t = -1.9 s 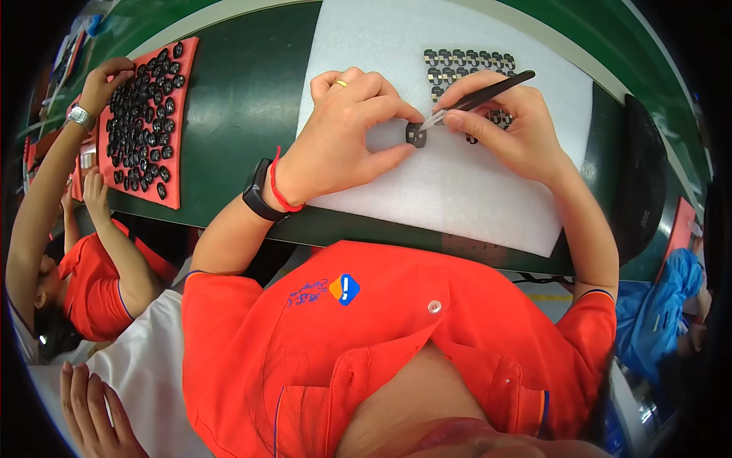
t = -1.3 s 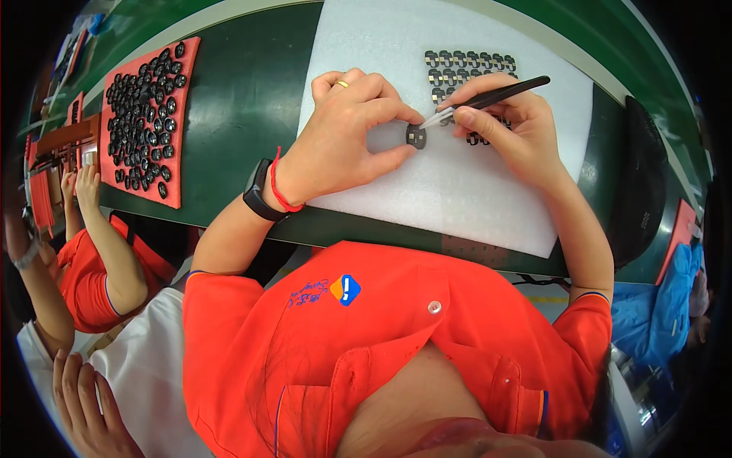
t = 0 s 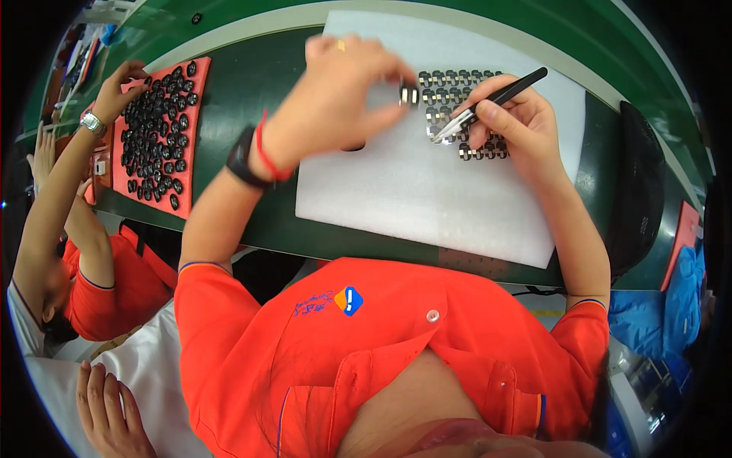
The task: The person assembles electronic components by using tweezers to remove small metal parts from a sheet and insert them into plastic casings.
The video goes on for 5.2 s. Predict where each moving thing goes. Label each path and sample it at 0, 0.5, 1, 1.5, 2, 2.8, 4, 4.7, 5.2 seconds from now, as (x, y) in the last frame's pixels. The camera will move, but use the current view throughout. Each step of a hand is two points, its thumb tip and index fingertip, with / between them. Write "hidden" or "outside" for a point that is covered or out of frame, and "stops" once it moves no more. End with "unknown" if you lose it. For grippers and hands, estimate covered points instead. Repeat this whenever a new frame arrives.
black tweezers with pale tips: (492, 102) (530, 109) (518, 117) (528, 121) (528, 126) (526, 120) (535, 111) (469, 120) (466, 123)
black oval plastic casing: (353, 147) (353, 147) (353, 147) (353, 147) (353, 147) (353, 147) (353, 147) (403, 167) (402, 161)
left hand: (394, 103)/(408, 79) (427, 28)/(426, 6) (452, 171)/(473, 120) (454, 154)/(467, 132) (453, 149)/(463, 133) (456, 154)/(466, 138) (354, 168)/(356, 129) (391, 186)/(412, 158) (396, 175)/(400, 149)
right hand: (483, 107)/(472, 99) (513, 114)/(507, 99) (501, 127)/(496, 111) (514, 124)/(510, 109) (513, 131)/(509, 114) (517, 122)/(509, 110) (535, 108)/(524, 99) (454, 123)/(449, 114) (448, 128)/(445, 118)

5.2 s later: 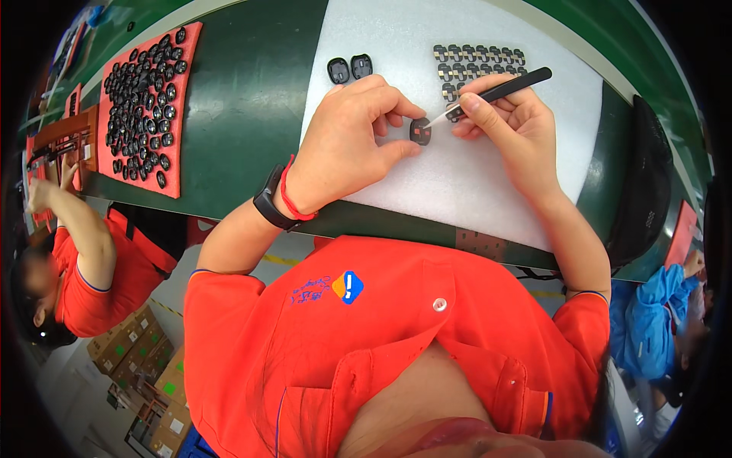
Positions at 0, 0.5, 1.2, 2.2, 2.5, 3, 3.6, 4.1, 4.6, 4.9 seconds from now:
black tweezers with pale tips: (488, 96) (488, 96) (487, 97) (487, 102) (488, 89) (483, 85) (555, 81) (549, 103) (556, 105) (558, 115)
clear sheet of small metal parts: (478, 89) (478, 89) (478, 89) (478, 89) (478, 89) (478, 89) (478, 89) (486, 87) (492, 87) (496, 86)
black oval plastic casing: (420, 131) (421, 130) hidden (421, 133) (422, 134) (421, 132) outside outside stops
right hand: (470, 99)/(465, 88) (469, 100)/(462, 88) (467, 103)/(461, 90) (465, 121)/(458, 105) (474, 105)/(461, 91) (465, 102)/(457, 91) (545, 80)/(534, 67) (531, 109)/(526, 96) (545, 106)/(537, 91) (547, 117)/(543, 98)

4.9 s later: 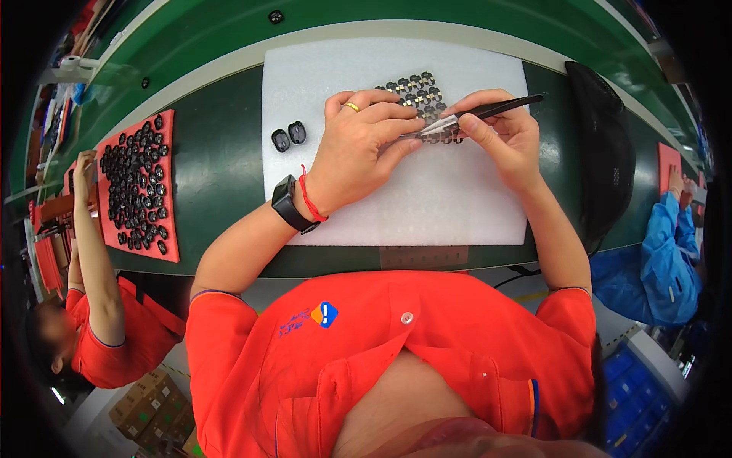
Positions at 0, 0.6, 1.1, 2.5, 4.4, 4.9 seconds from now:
black tweezers with pale tips: (478, 114) (475, 111) (476, 109) (418, 95) (404, 116) (393, 109)
clear sheet of small metal parts: (416, 110) (417, 110) (420, 113) (399, 120) stops
black oval plastic casing: (297, 133) (297, 133) (297, 133) (346, 165) (344, 159) (340, 162)
left hand: (411, 144)/(417, 125) (411, 142)/(418, 127) (415, 145)/(418, 129) (361, 181)/(360, 143) (355, 178)/(360, 152) (352, 177)/(357, 155)
right hand: (468, 121)/(460, 105) (466, 116)/(458, 103) (470, 111)/(460, 100) (408, 95)/(402, 92) (386, 130)/(381, 117) (383, 132)/(372, 124)

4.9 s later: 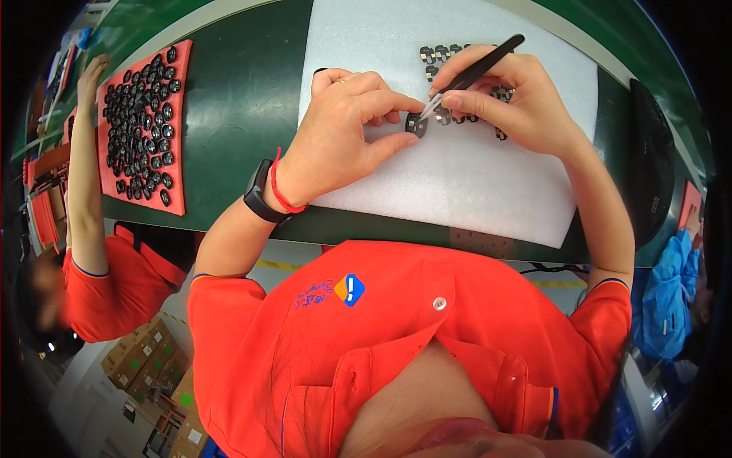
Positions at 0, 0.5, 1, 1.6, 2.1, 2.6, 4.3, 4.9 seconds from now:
black tweezers with pale tips: (471, 76) (528, 57) (557, 100) (548, 98) (561, 108) (554, 117) (571, 108) (577, 108)
clear sheet of small metal parts: (467, 89) (467, 89) (467, 89) (475, 84) (484, 90) (480, 92) hidden (479, 91)
black oval plastic casing: (416, 125) (414, 109) outside outside stops
left hand: (404, 139)/(417, 116) (407, 116)/(415, 93) outside (484, 146)/(504, 99) (484, 132)/(497, 114) (481, 123)/(492, 113) unknown
right hand: (455, 98)/(443, 86) (519, 60)/(505, 43) (546, 103)/(539, 87) (532, 105)/(526, 91) (549, 111)/(544, 94) (537, 124)/(534, 107) (564, 110)/(558, 93) (584, 105)/(576, 93)

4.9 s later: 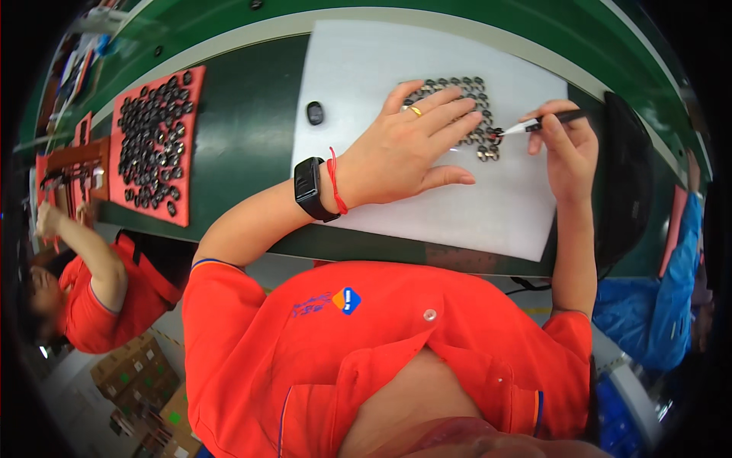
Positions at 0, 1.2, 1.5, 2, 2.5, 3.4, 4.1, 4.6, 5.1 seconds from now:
black tweezers with pale tips: (542, 123) (447, 102) (446, 102) (444, 102) (445, 103) (444, 65) (444, 102) (441, 95) (439, 83)
black oval plastic casing: (315, 113) (384, 136) (383, 135) (380, 134) (379, 134) (378, 134) outside outside outside
left hand: (459, 166)/(470, 122) (383, 153)/(392, 126) stops
right hand: (548, 119)/(540, 108) (430, 104)/(429, 97) (430, 105)/(429, 98) (427, 106)/(426, 99) (427, 108)/(427, 100) (425, 94)/(420, 83) (428, 120)/(424, 111) (426, 108)/(417, 102) (425, 92)/(410, 85)

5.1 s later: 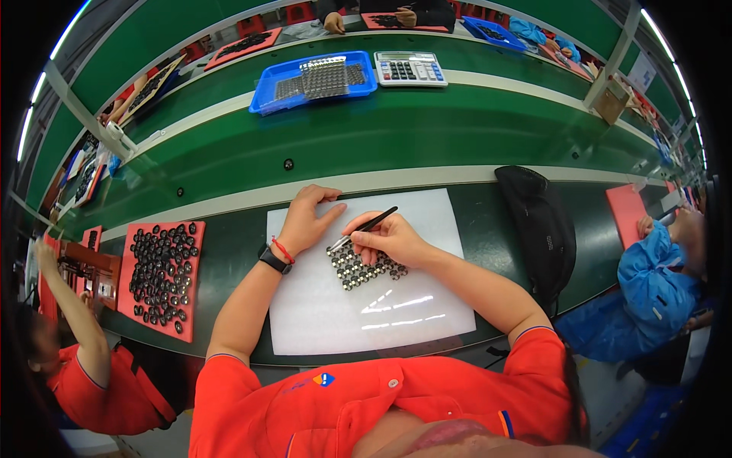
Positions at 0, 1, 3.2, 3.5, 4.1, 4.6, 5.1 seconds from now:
black tweezers with pale tips: (364, 228) (389, 218) (416, 183) (421, 187) (424, 169) hidden hidden
clear sheet of small metal parts: (364, 261) (364, 261) (386, 231) (390, 226) hidden hidden hidden
left hand: (342, 207)/(337, 195) (342, 211)/(338, 199) (330, 205)/(329, 196) (328, 205)/(329, 200) outside outside (215, 307)/(229, 300)
right hand: (355, 237)/(346, 234) (371, 220)/(364, 221) (404, 209)/(406, 193) (406, 204)/(412, 189) (411, 196)/(416, 184) (422, 194)/(421, 180) (413, 198)/(419, 185)

